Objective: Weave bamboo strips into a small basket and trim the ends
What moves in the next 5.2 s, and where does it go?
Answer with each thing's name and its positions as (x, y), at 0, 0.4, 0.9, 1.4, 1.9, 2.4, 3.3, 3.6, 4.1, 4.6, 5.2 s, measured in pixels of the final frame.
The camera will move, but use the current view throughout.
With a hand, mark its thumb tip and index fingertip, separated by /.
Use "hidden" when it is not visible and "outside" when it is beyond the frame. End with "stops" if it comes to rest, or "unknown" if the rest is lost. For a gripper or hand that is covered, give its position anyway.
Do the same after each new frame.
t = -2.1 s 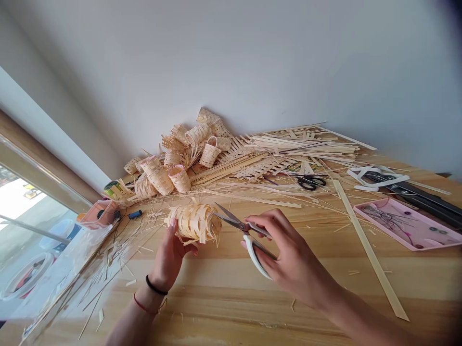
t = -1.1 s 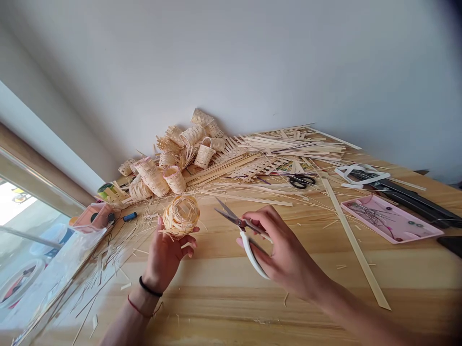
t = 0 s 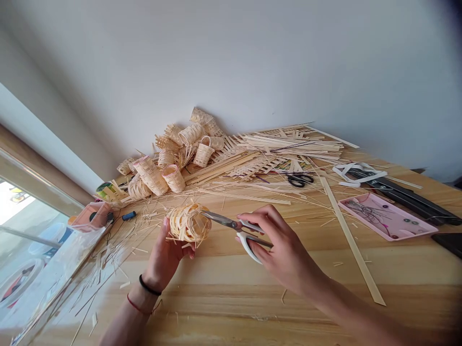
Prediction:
small unfinished woven bamboo basket: (189, 224) (190, 223) (181, 215) (186, 216) (187, 217) (189, 217) (190, 216) (191, 217) (191, 217) (194, 219) (195, 219)

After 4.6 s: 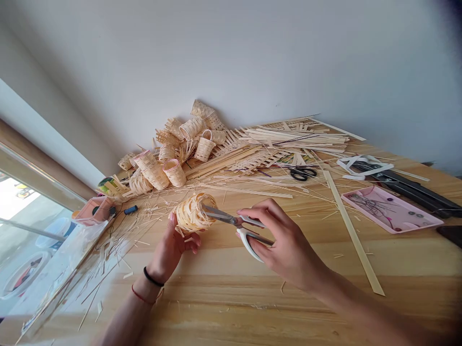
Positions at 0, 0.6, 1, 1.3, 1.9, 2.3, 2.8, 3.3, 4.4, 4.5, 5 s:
left hand: (175, 212)/(197, 218) (176, 212)/(198, 219) (175, 212)/(195, 219) (174, 212)/(194, 220) (175, 212)/(194, 223) (176, 211)/(193, 225) (177, 210)/(193, 223) (172, 210)/(182, 213) (180, 214)/(190, 224) (180, 214)/(190, 223) (176, 212)/(185, 218)
right hand: (248, 228)/(237, 216) (249, 225)/(240, 218) (249, 229)/(238, 217) (252, 231)/(237, 218) (253, 229)/(238, 217) (253, 227)/(238, 217) (255, 225)/(242, 216) (253, 227)/(241, 214) (259, 222)/(243, 213) (259, 223)/(244, 215) (250, 228)/(240, 216)

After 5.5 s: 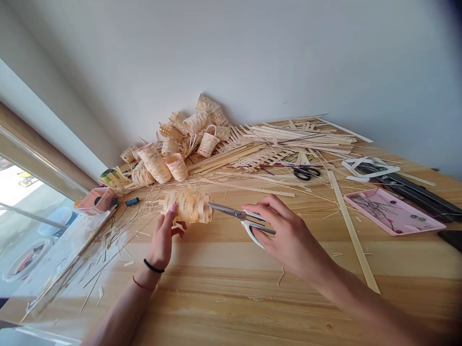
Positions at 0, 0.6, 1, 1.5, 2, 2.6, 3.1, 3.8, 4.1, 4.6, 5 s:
white-handled scissors: (244, 217) (247, 216) (244, 221) (245, 217) (248, 214) (243, 226) (241, 228) (242, 226) (242, 223) (241, 225) (239, 226)
left hand: (176, 204)/(185, 211) (176, 203)/(185, 210) (173, 202)/(182, 207) (176, 202)/(185, 210) (172, 201)/(180, 206) (175, 200)/(180, 205) (176, 202)/(182, 201) (183, 206)/(190, 204) (182, 207)/(187, 204) (173, 223)/(184, 197) (190, 230)/(194, 204)
right hand: (255, 220)/(241, 211) (258, 217)/(246, 209) (254, 224)/(240, 212) (259, 219)/(242, 210) (257, 218)/(243, 207) (255, 227)/(237, 217) (253, 228)/(237, 217) (255, 227)/(239, 217) (253, 224)/(239, 213) (248, 229)/(235, 219) (239, 233)/(233, 224)

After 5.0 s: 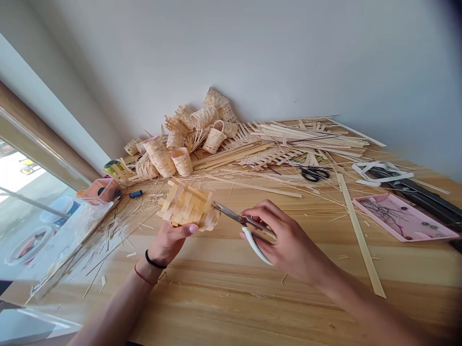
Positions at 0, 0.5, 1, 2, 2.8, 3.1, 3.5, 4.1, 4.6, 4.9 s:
small unfinished woven bamboo basket: (189, 206) (190, 206) (190, 205) (197, 209) (197, 210) (195, 209) (195, 209) (210, 220) (213, 223) (213, 223)
left hand: (197, 225)/(200, 199) (198, 223)/(199, 198) (194, 212)/(196, 193) (201, 219)/(207, 204) (200, 216)/(207, 202) (196, 215)/(204, 200) (194, 218)/(203, 200) (200, 224)/(215, 215) (206, 232)/(215, 211) (209, 236)/(218, 215)
right hand: (245, 230)/(240, 221) (243, 233)/(239, 227) (239, 231)/(239, 231) (242, 240)/(238, 231) (245, 235)/(239, 229) (242, 229)/(242, 223) (243, 229)/(242, 220) (245, 229)/(241, 219) (252, 227)/(241, 215) (247, 230)/(238, 218)

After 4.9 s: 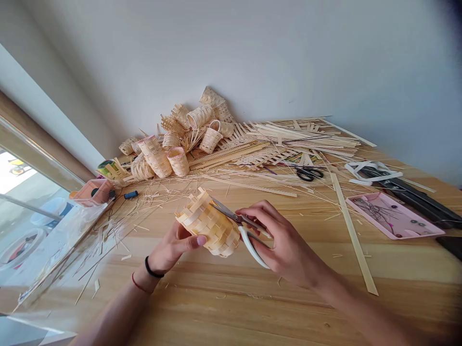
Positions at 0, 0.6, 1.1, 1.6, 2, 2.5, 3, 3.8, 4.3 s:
small unfinished woven bamboo basket: (209, 224) (209, 236) (209, 225) (210, 224) (210, 225) (205, 225) (202, 221) (201, 215) (201, 216)
white-handled scissors: (242, 223) (245, 226) (243, 223) (244, 220) (244, 220) (244, 220) (246, 216) (240, 226) (234, 233)
left hand: (205, 238)/(215, 215) (196, 245)/(213, 218) (206, 243)/(219, 226) (202, 230)/(212, 209) (201, 227)/(211, 208) (194, 221)/(209, 212) (194, 221)/(206, 205) (202, 223)/(202, 203) (205, 228)/(212, 212)
right hand: (243, 231)/(234, 218) (250, 231)/(238, 219) (250, 228)/(238, 216) (250, 225)/(237, 215) (254, 225)/(237, 215) (255, 227)/(237, 219) (251, 223)/(244, 214) (246, 235)/(235, 222) (243, 243)/(229, 226)

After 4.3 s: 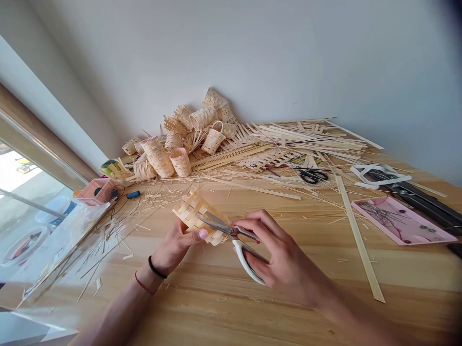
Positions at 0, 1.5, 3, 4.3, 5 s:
white-handled scissors: (236, 235) (242, 226) stops
left hand: (207, 229)/(214, 214) (206, 223)/(213, 213) (199, 224)/(207, 206) (199, 232)/(205, 200) (203, 224)/(200, 199)
right hand: (244, 245)/(231, 228) (249, 233)/(239, 222) (250, 234)/(239, 220) (247, 234)/(238, 223) (250, 236)/(238, 220)

